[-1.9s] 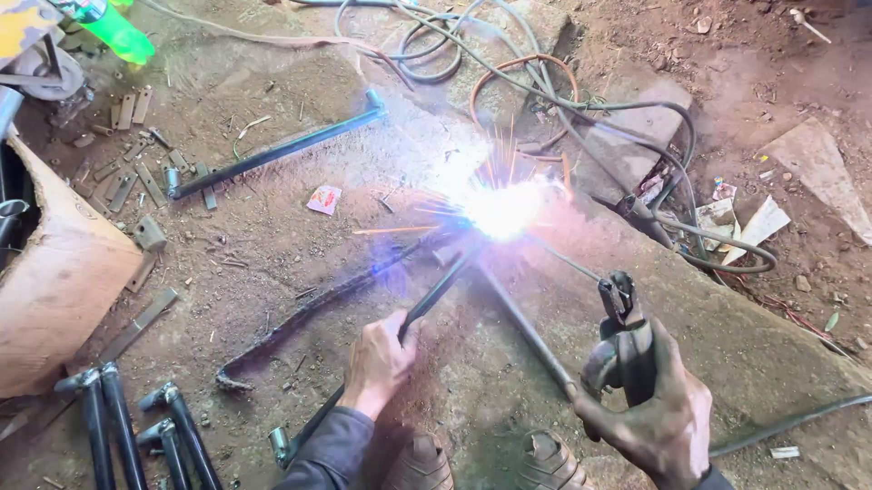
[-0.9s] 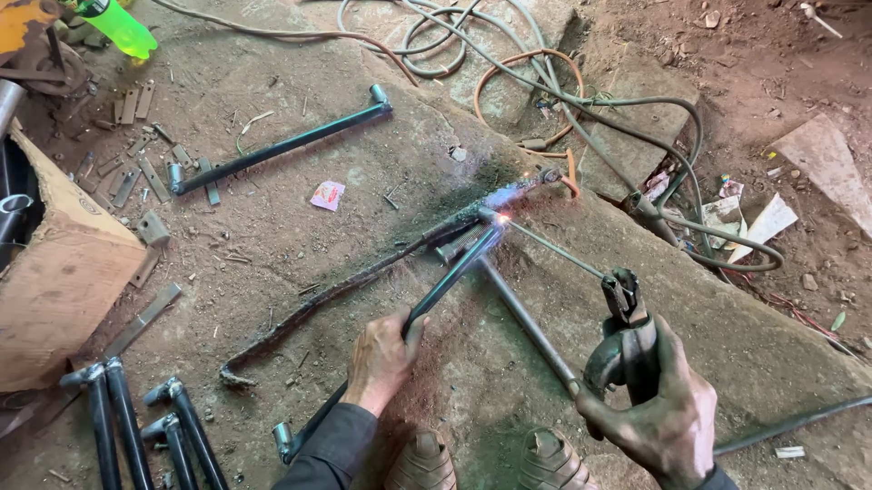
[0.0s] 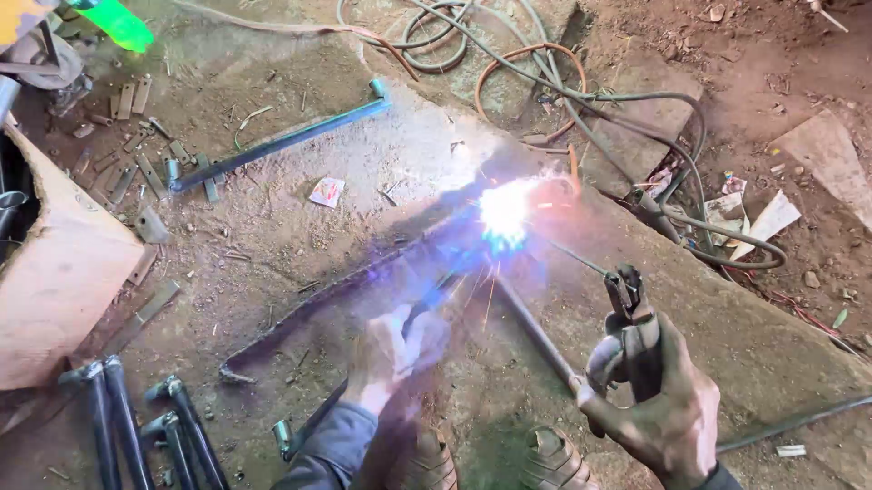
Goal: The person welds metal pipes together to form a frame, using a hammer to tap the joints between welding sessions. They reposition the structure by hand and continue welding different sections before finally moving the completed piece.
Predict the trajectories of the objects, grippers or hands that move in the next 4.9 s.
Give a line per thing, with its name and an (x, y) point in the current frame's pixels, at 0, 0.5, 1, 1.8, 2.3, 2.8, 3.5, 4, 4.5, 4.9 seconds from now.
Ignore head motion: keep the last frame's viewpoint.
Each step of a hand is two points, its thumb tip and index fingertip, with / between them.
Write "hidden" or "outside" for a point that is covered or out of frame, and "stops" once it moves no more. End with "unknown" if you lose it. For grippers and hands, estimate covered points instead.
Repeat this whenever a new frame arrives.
right hand: (585, 382)/(634, 314) (590, 388)/(661, 312) (584, 383)/(633, 318) (587, 384)/(660, 310) (596, 369)/(642, 323) (589, 380)/(660, 304) (589, 379)/(660, 306) (595, 378)/(667, 307) (587, 382)/(660, 305) (580, 380)/(622, 320)

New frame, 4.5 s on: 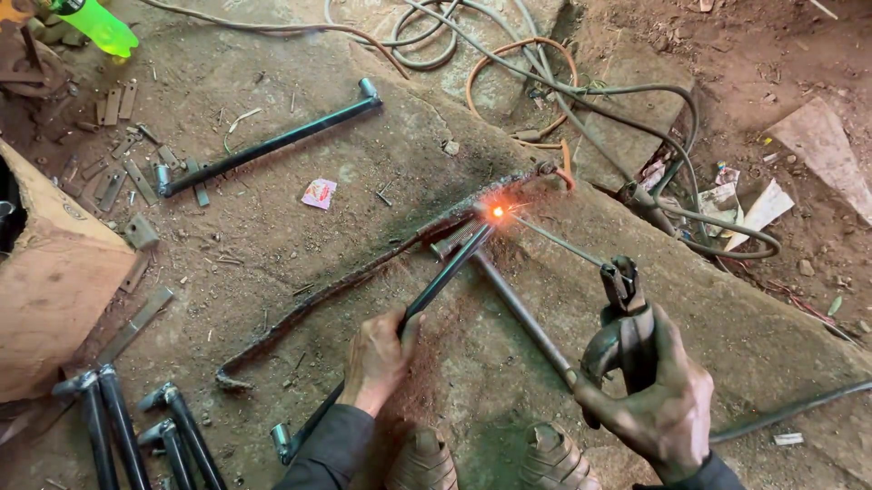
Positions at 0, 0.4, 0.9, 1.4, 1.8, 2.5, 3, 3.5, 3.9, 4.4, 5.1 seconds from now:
dark metal pipe with end sleeves: (394, 329) (394, 329) (395, 329) (394, 329) (393, 328) (396, 293) (373, 337) (360, 350) (319, 328) (308, 316) (292, 292)
welding electrode holder with rod: (632, 331) (629, 332) (638, 332) (634, 331) (641, 331) (673, 334) (651, 369) (649, 381) stops
metal-handled hammer: (515, 309) (515, 309) (515, 309) (515, 309) (515, 309) (515, 309) (515, 309) (518, 305) (536, 311) (543, 250) (488, 282)
left hand: (414, 315)/(411, 326) (420, 314)/(407, 321) (419, 313)/(407, 324) (421, 315)/(410, 326) (418, 312)/(409, 324) (397, 291)/(398, 325) (394, 349)/(387, 344) (374, 364)/(355, 380) (340, 316)/(324, 317) (326, 310)/(319, 324) (303, 295)/(299, 323)
right hand: (583, 378)/(655, 299) (576, 376)/(617, 315) (587, 380)/(654, 308) (581, 376)/(642, 312) (584, 374)/(662, 306) (666, 359)/(681, 310) (608, 383)/(616, 346) (534, 342)/(544, 324) (532, 338)/(530, 341) (512, 265)/(497, 271) (471, 258)/(471, 269)

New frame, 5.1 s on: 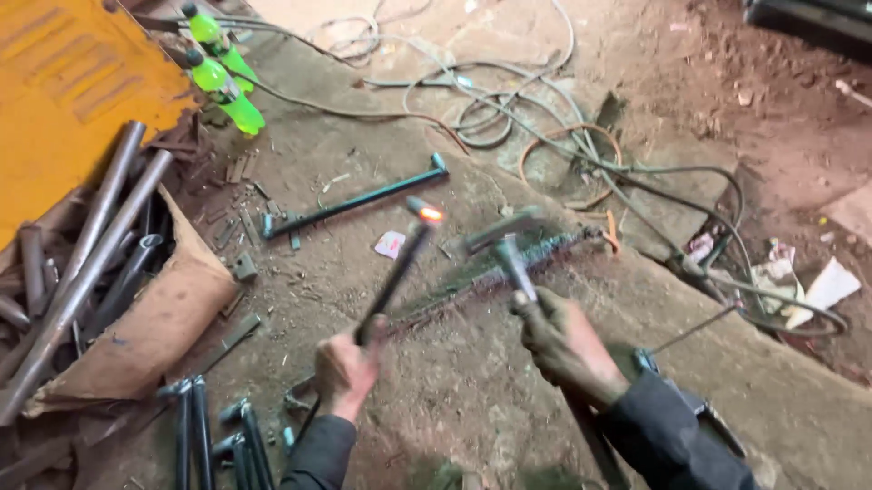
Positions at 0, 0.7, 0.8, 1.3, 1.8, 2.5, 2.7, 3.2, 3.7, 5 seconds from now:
dark metal pipe with end sleeves: (368, 324) (361, 337) (372, 334) (379, 332) (327, 312) (404, 294) stops
welding electrode holder with rod: (681, 402) (681, 402) (681, 402) (681, 402) (681, 402) (696, 410) (758, 399) (765, 378) (712, 346) (690, 353)
metal-handled hammer: (542, 324) (654, 293) (639, 314) (548, 345) (511, 381) stops
left hand: (379, 325)/(369, 353) (376, 341)/(363, 359) (389, 336)/(372, 349) (386, 336)/(373, 362) (408, 325)/(350, 315) (432, 297)/(419, 293) (429, 293)/(417, 291) (429, 292)/(419, 293) (422, 295)/(412, 296) (422, 297)/(413, 296)
right hand: (529, 300)/(528, 311) (657, 280)/(635, 281) (592, 287)/(577, 291) (538, 339)/(523, 343) (536, 406)/(526, 393) (693, 463)/(711, 413) (732, 444)/(792, 402) (750, 391)/(756, 343) (655, 410)/(704, 326) (639, 416)/(703, 339)

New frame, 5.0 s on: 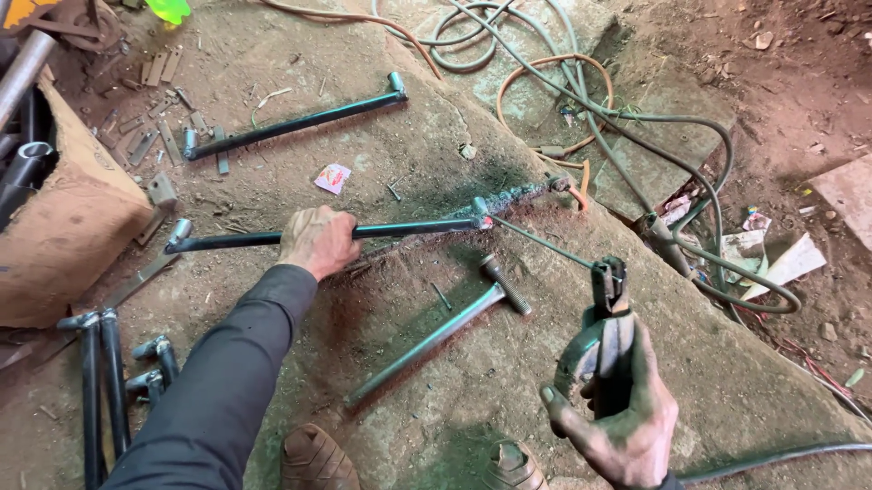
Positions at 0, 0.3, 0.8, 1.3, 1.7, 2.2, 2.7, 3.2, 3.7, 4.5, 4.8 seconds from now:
welding electrode holder with rod: (610, 343) (615, 342) (614, 360) (608, 356) (609, 356) (636, 372) (650, 363) (627, 341) (620, 332) (619, 363) (615, 362)
right hand: (555, 392)/(638, 317) (551, 393)/(611, 317) (554, 408)/(643, 335) (546, 403)/(627, 327) (550, 404)/(634, 330) (649, 357)/(627, 354) (612, 395)/(643, 340) (578, 385)/(659, 321) (568, 382)/(648, 313) (559, 412)/(646, 342) (559, 407)/(645, 335)

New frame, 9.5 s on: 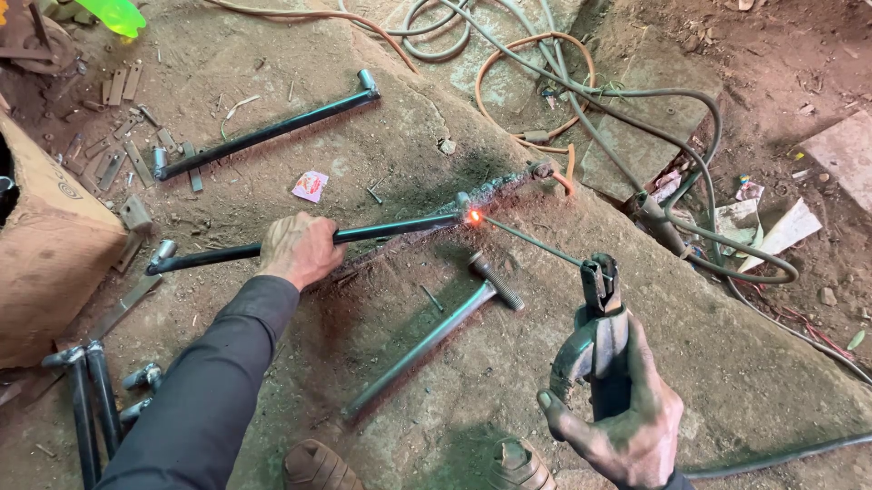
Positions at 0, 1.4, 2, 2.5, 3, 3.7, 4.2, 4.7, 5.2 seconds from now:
dark metal pipe with end sleeves: (308, 242) (308, 241) (320, 235) (336, 231) (335, 225) stops
welding electrode holder with rod: (605, 342) (611, 341) (647, 339) (631, 327) (602, 296) (603, 288) (614, 284) (608, 290) (606, 290)
left hand: (341, 238)/(329, 242) (339, 242)/(326, 239) (369, 228)/(325, 249) (387, 219)/(341, 240) (386, 217)/(341, 236) stops
right hand: (552, 395)/(629, 315) (554, 393)/(630, 318) (594, 382)/(668, 315) (572, 370)/(648, 305) (549, 338)/(624, 276) (554, 330)/(622, 266) (568, 325)/(621, 270) (557, 335)/(626, 272) (553, 335)/(628, 273)

